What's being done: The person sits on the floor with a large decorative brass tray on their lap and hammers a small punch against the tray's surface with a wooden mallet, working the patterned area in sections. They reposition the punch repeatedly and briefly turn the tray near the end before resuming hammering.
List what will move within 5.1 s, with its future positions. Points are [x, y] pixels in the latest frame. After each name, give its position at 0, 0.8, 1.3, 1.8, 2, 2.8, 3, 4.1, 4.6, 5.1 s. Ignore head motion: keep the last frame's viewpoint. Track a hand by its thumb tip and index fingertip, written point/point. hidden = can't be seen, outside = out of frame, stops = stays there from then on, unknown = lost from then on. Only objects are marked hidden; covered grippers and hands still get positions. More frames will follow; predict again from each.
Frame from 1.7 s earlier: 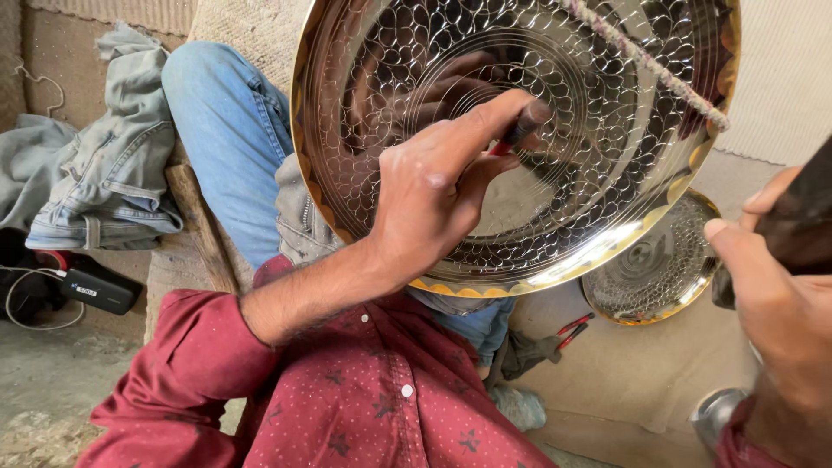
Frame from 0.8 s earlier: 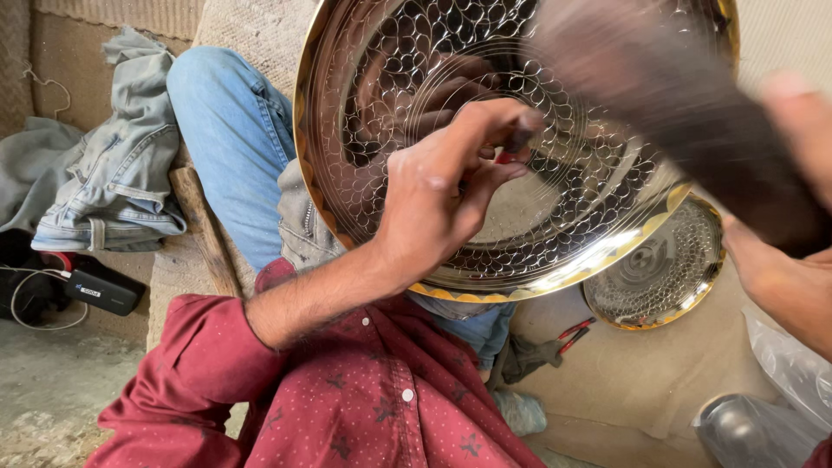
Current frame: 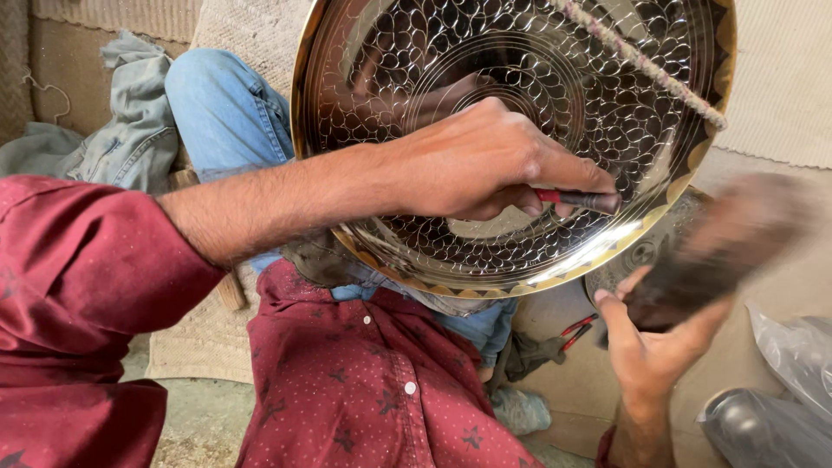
small metal punch with red band: [575, 199] [463, 130] [502, 131] [567, 195] [567, 214] [528, 142] [503, 139] [542, 151] [576, 203] [567, 228]
dark wooden mallet: [709, 260] [668, 138] [655, 110] [688, 218] [731, 316] [647, 157] [634, 142] [709, 157] [713, 329] [681, 300]
left hand: [535, 209]/[613, 182] [480, 147]/[459, 103] [503, 152]/[504, 101] [520, 195]/[613, 179] [534, 224]/[618, 210] [496, 161]/[540, 114] [487, 157]/[517, 103] [540, 177]/[565, 123] [540, 216]/[623, 188] [525, 230]/[590, 222]
right hand: [608, 288]/[749, 261] [710, 219]/[762, 167] [741, 215]/[720, 118] [651, 274]/[747, 234] [638, 303]/[792, 321] [674, 240]/[738, 164] [710, 219]/[749, 125] [683, 242]/[786, 186] [613, 306]/[755, 329] [575, 303]/[678, 297]

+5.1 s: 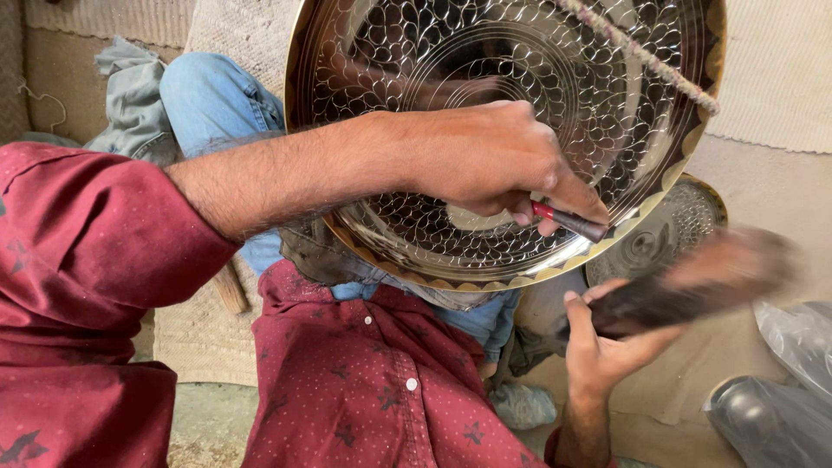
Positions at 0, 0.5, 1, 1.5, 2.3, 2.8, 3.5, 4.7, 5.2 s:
small metal punch with red band: [566, 220] [573, 185] [569, 197] [558, 219] [523, 97] [523, 110] [602, 119] [583, 108] [552, 111]
dark wooden mallet: [682, 289] [720, 258] [645, 235] [658, 261] [750, 214] outside [739, 123] outside [762, 65]
left hand: [524, 224]/[589, 213] [541, 199]/[615, 166] [527, 212]/[606, 174] [515, 225]/[603, 209] [548, 121]/[523, 77] [541, 131]/[516, 86] [583, 148]/[628, 82] [564, 135]/[601, 67] [551, 129]/[555, 82]
right hand: [577, 295]/[679, 286] [610, 286]/[738, 291] [604, 288]/[717, 264] [590, 293]/[684, 279] [625, 246]/[712, 218] [809, 172]/[827, 159] [781, 210]/outside [750, 230]/[820, 202] [774, 161]/[766, 141]

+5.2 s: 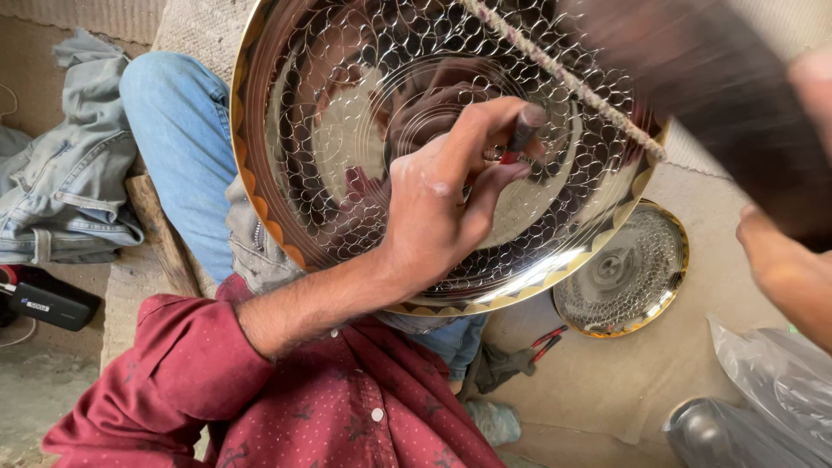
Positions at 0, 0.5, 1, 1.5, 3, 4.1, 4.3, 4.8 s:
small metal punch with red band: [519, 138] [495, 147] [574, 168] [580, 230] [510, 152] [579, 197] [565, 174] [546, 162]
dark wooden mallet: [722, 104] [670, 110] [758, 165] [673, 265] [667, 134] [688, 283] [676, 239] [709, 166]
left hand: [518, 154]/[521, 110] [509, 167]/[487, 124] [541, 188]/[588, 133] [533, 232]/[616, 223] [516, 166]/[523, 117] [548, 213]/[615, 193] [537, 198]/[587, 144] [514, 188]/[560, 139]
right hand: [730, 195]/[724, 176] [739, 200]/[726, 121] [699, 272]/[733, 229] [610, 301]/[718, 270] [720, 220]/[734, 175] [581, 302]/[694, 285] [627, 293]/[763, 270] [674, 255]/[706, 231]

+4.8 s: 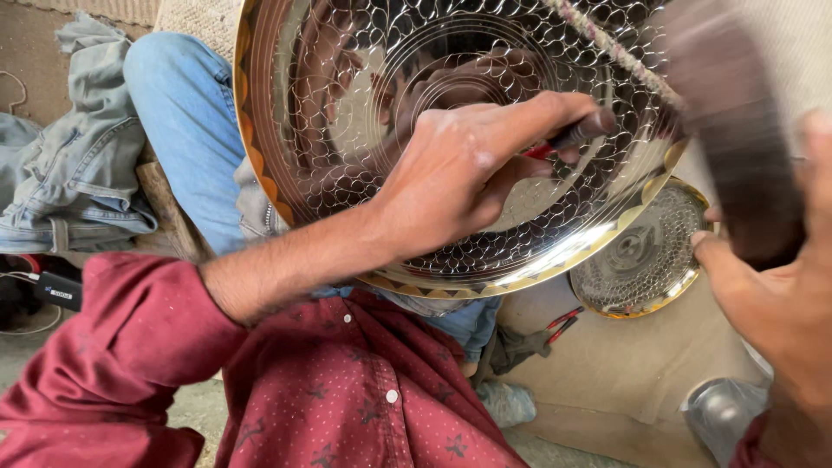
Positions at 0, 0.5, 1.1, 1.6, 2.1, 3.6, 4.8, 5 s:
small metal punch with red band: [567, 137] [514, 132] [583, 197] [569, 244] [584, 171] [576, 215] [572, 177] [555, 154]
dark wooden mallet: [741, 137] [692, 116] [675, 220] [695, 295] [741, 288] [682, 263] [750, 239] [758, 193]
left hand: [531, 165]/[583, 110] [511, 156]/[511, 107] [554, 214]/[637, 180] [527, 241]/[611, 255] [545, 188]/[623, 142] [528, 220]/[618, 206] [530, 191]/[605, 159] [525, 180]/[581, 127]
right hand: [699, 233]/[736, 206] [748, 206]/[744, 146] [639, 283]/[764, 239] [585, 300]/[684, 301] [665, 276]/outside [583, 298]/[713, 278] [639, 268]/[753, 215] [663, 258]/[768, 184]

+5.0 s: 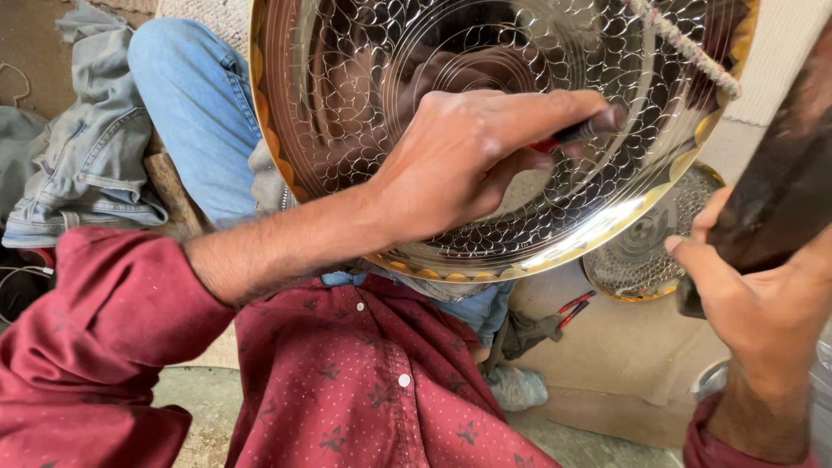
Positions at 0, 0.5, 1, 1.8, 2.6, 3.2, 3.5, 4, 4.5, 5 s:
small metal punch with red band: [575, 133] [545, 136] [580, 211] [581, 165] [531, 128] [565, 218] [541, 250] [565, 170] [560, 155] [613, 171]
dark wooden mallet: [783, 169] [682, 146] [671, 260] [724, 291] [665, 144] [689, 288] [590, 291] [681, 289] [659, 241] [620, 280]
left hand: [542, 161]/[604, 103] [529, 156]/[586, 95] [525, 207]/[614, 203] [541, 179]/[628, 146] [511, 154]/[553, 95] [526, 219]/[604, 214] [505, 236]/[550, 273] [530, 182]/[601, 166] [536, 174]/[598, 136] [567, 171]/[667, 161]
right hand: [681, 239]/[793, 159] [712, 227]/[776, 159] [581, 286]/[700, 269] [635, 275]/[816, 275] [710, 209]/[741, 146] [571, 294]/[673, 281] [547, 293]/[627, 309] [576, 282]/[685, 301] [588, 277]/[709, 254] [521, 280]/[583, 269]

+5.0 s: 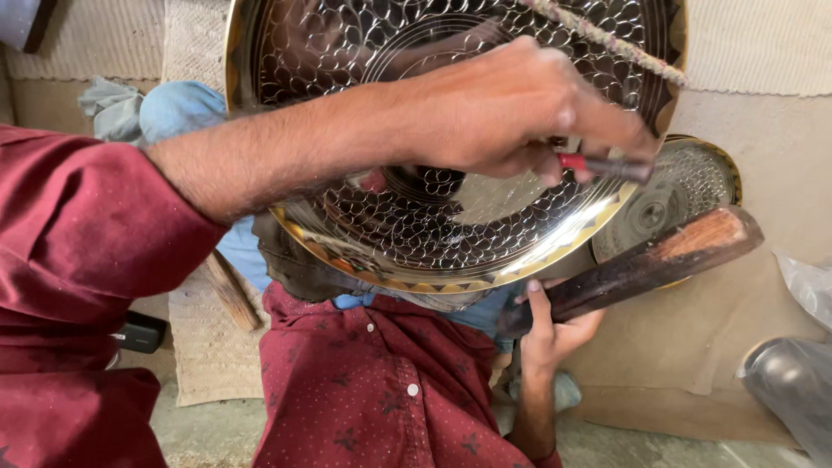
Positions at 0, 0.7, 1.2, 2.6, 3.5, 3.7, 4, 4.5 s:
small metal punch with red band: [601, 165] [598, 161] [558, 96] [580, 219] [592, 149] [593, 149] [567, 119] [569, 121]
dark wooden mallet: [637, 269] [685, 211] [792, 109] [633, 262] [733, 281] [769, 183] [769, 152] [771, 132]
left hand: [557, 171]/[652, 149] [545, 169]/[654, 139] [533, 126]/[580, 48] [538, 216]/[622, 245] [547, 160]/[638, 109] [538, 155]/[632, 110] [541, 148]/[596, 83] [533, 151]/[586, 84]
right hand: [535, 281]/[598, 262] [628, 271]/[748, 253] [723, 197]/[735, 181] [572, 278]/[674, 292] [729, 255]/[774, 241] [697, 245]/[735, 243] [689, 220]/[718, 214] [714, 201]/[733, 170]

